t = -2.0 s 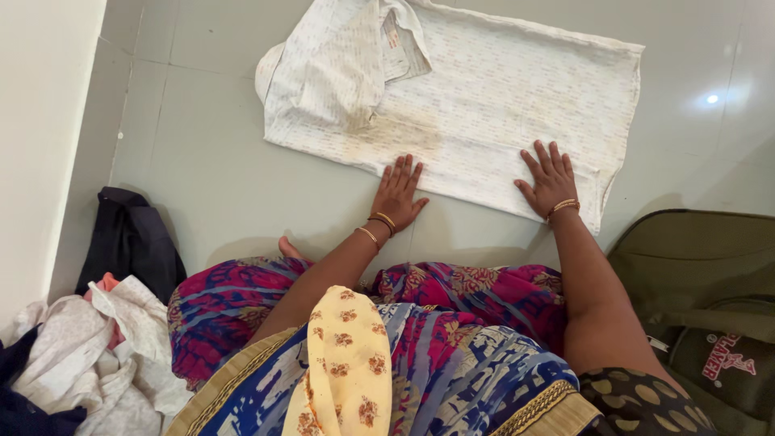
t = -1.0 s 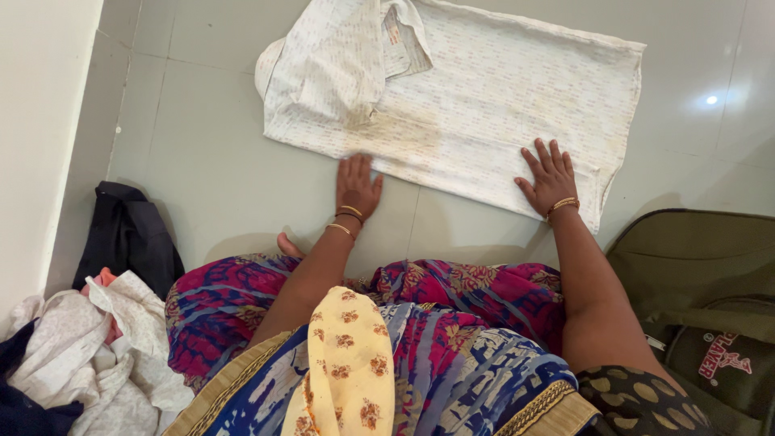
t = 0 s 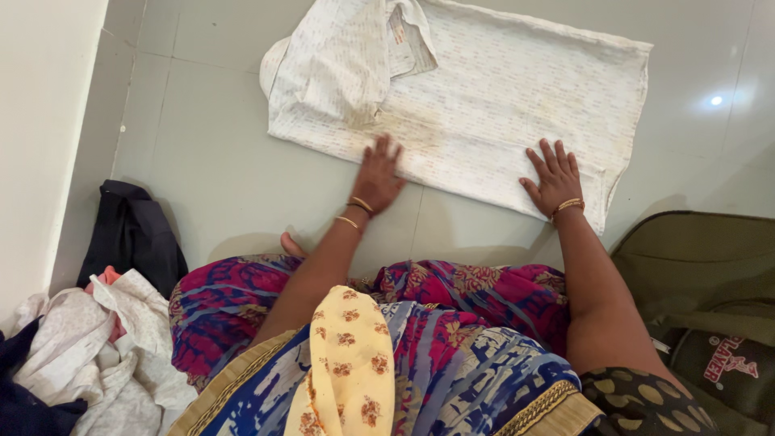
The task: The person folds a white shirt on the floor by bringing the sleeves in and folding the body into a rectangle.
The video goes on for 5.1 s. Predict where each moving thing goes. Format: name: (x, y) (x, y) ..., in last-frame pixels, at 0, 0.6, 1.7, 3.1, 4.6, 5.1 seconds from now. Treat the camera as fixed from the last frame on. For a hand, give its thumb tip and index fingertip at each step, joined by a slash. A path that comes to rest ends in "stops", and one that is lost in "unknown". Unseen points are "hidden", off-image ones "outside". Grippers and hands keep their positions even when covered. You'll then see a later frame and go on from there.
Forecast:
white long-sleeved shirt: (463, 105) (462, 103) (457, 100) stops
left hand: (404, 180)/(397, 145) (357, 152)/(326, 129) (326, 147)/(294, 125) stops
right hand: (521, 179)/(529, 149) (520, 179)/(529, 149) (453, 178)/(459, 147) (523, 155)/(526, 135) (457, 97)/(460, 90) (426, 64)/(436, 57)

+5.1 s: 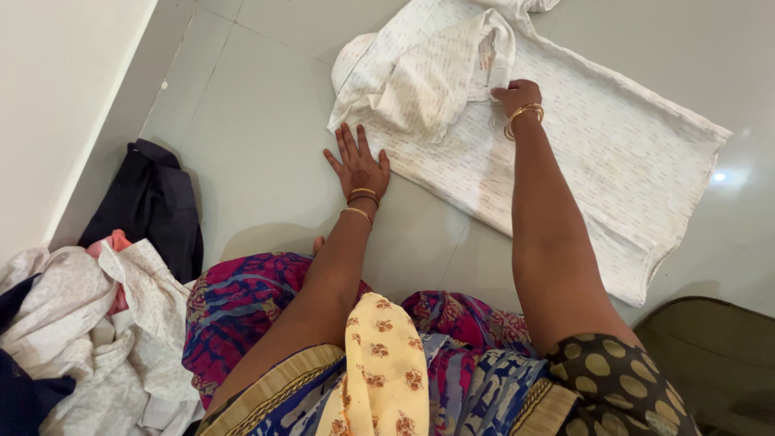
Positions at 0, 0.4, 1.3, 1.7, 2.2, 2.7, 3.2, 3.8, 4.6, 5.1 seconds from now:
left hand: (381, 151)/(357, 124) (380, 152)/(355, 126) (382, 153)/(358, 126) (384, 154)/(361, 132) (385, 153)/(359, 131) (384, 153)/(359, 131) (377, 151)/(344, 128) (376, 152)/(339, 132) (425, 164)/(423, 131) (401, 159)/(385, 127)
right hand: (495, 91)/(506, 86) (632, 116)/(624, 100) (633, 201)/(646, 196) (658, 230)/(650, 221) (620, 239)/(647, 220) (611, 259)/(651, 232) (626, 270)/(662, 240) (549, 216)/(569, 188) (547, 219)/(561, 191) (546, 189)/(548, 179)

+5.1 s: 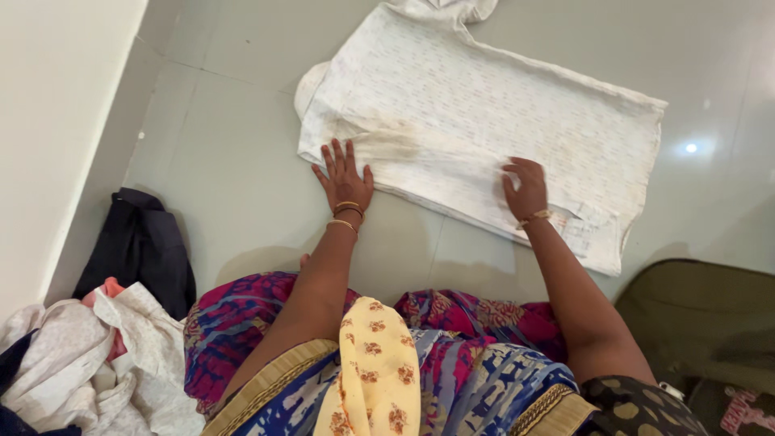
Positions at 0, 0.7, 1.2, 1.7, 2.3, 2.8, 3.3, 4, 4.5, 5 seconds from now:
left hand: (367, 168)/(348, 140) (365, 163)/(346, 136) (365, 161)/(346, 133) (364, 161)/(346, 134) (364, 162)/(346, 134) (397, 156)/(380, 125) (460, 184)/(457, 148) (397, 157)/(379, 126) (356, 152)/(331, 124) (366, 155)/(338, 133)
right hand: (506, 179)/(506, 169) (399, 121)/(410, 128) (391, 146)/(387, 128) (448, 178)/(460, 146) (543, 206)/(567, 185) (539, 207)/(564, 185) stops

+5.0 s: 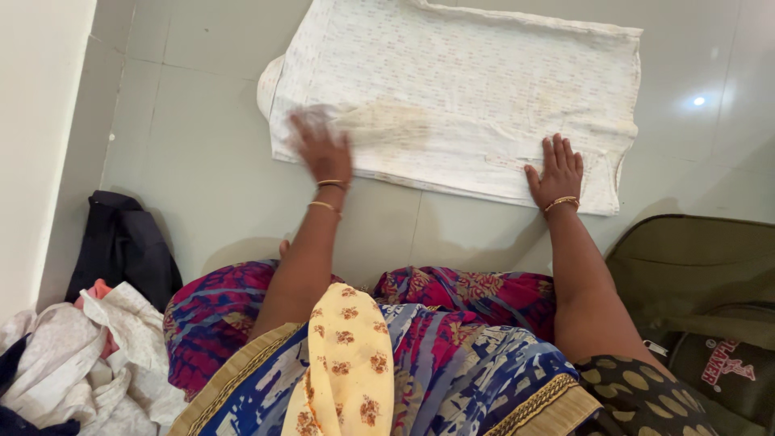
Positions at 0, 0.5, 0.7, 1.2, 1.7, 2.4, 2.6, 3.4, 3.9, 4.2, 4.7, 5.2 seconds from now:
white long-sleeved shirt: (451, 99) (447, 101) (446, 99) (445, 101) (444, 103) (439, 134) (436, 143) (445, 154) (448, 161) (442, 156) (435, 154) (435, 163)
left hand: (347, 134)/(316, 114) (427, 149)/(427, 116) (426, 150)/(426, 115) (425, 147)/(426, 113) (424, 151)/(425, 117) (424, 182)/(425, 150) (423, 190)/(423, 158) (365, 176)/(358, 166) (425, 190)/(425, 158) (419, 189)/(422, 155) (418, 180)/(422, 145) (378, 114)/(396, 116)
right hand: (528, 166)/(548, 139) (524, 164)/(543, 135) (519, 156)/(540, 129) (472, 150)/(493, 118) (538, 146)/(568, 128) (531, 180)/(560, 157) (530, 188)/(559, 164) (527, 225)/(542, 196) (501, 163)/(504, 153) (473, 68)/(477, 40) outside (424, 85)/(410, 77)

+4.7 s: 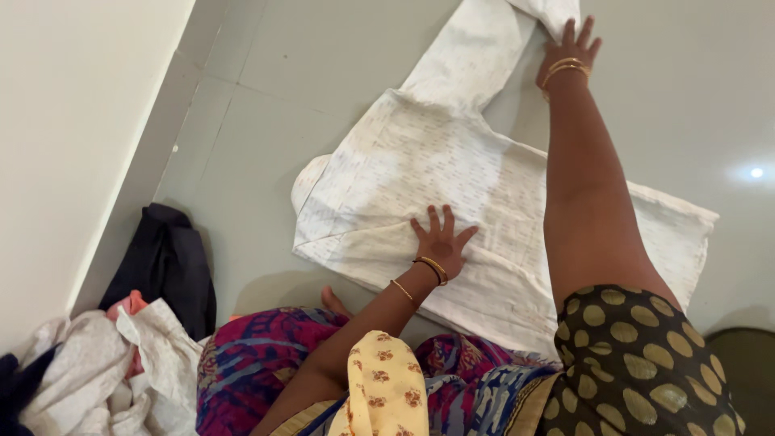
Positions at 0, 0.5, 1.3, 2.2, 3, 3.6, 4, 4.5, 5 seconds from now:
white long-sleeved shirt: (484, 230) (487, 253) (488, 247) (490, 249) (517, 280) (492, 265) (487, 259) stops
left hand: (464, 258)/(473, 223) (434, 190)/(450, 191) (466, 214)/(468, 220) (484, 234)/(484, 238) (369, 206)/(376, 194) (422, 255)/(398, 246) (428, 261)/(415, 260) (406, 241)/(401, 239) (405, 236)/(398, 233)
right hand: (554, 82)/(553, 49) (487, 177)/(474, 166) (502, 249)/(505, 242) (497, 261)/(501, 260) (614, 256)/(624, 249) (606, 247)/(615, 241) (635, 229)/(653, 220) (627, 220)/(636, 211) (630, 223)/(639, 214)

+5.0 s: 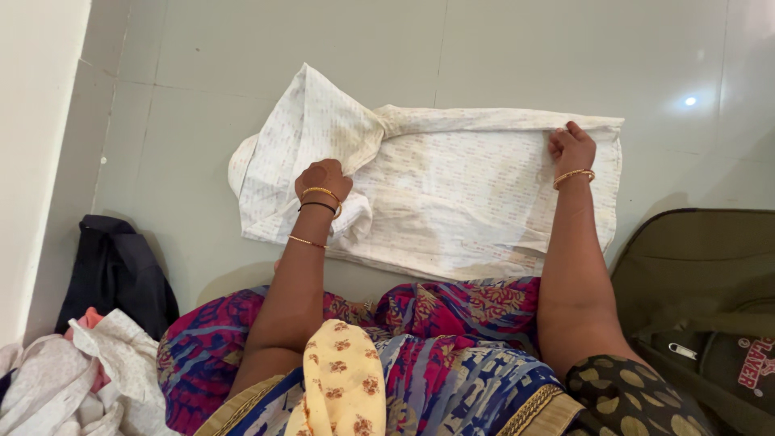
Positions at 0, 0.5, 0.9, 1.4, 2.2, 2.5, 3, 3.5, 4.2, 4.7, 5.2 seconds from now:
white long-sleeved shirt: (426, 188) (430, 191) (435, 191) (428, 210) (426, 194) stops
left hand: (343, 180)/(337, 179) (342, 174)/(335, 172) (345, 194)/(334, 191) (335, 223)/(324, 220) (355, 173)/(342, 166) (332, 122)/(283, 133) (289, 141)/(271, 144) (291, 132)/(285, 120) (427, 170)/(419, 138) (410, 175)/(403, 140) (408, 176)/(404, 142)
right hand: (560, 130)/(569, 122) (579, 139)/(586, 132) (568, 188)/(575, 183) (544, 214)/(558, 198) (490, 218)/(517, 173) (481, 218)/(517, 168) (478, 216)/(517, 167) (477, 218)/(518, 170) (478, 217)/(519, 172) (484, 168)/(500, 140) (521, 156)/(541, 131)

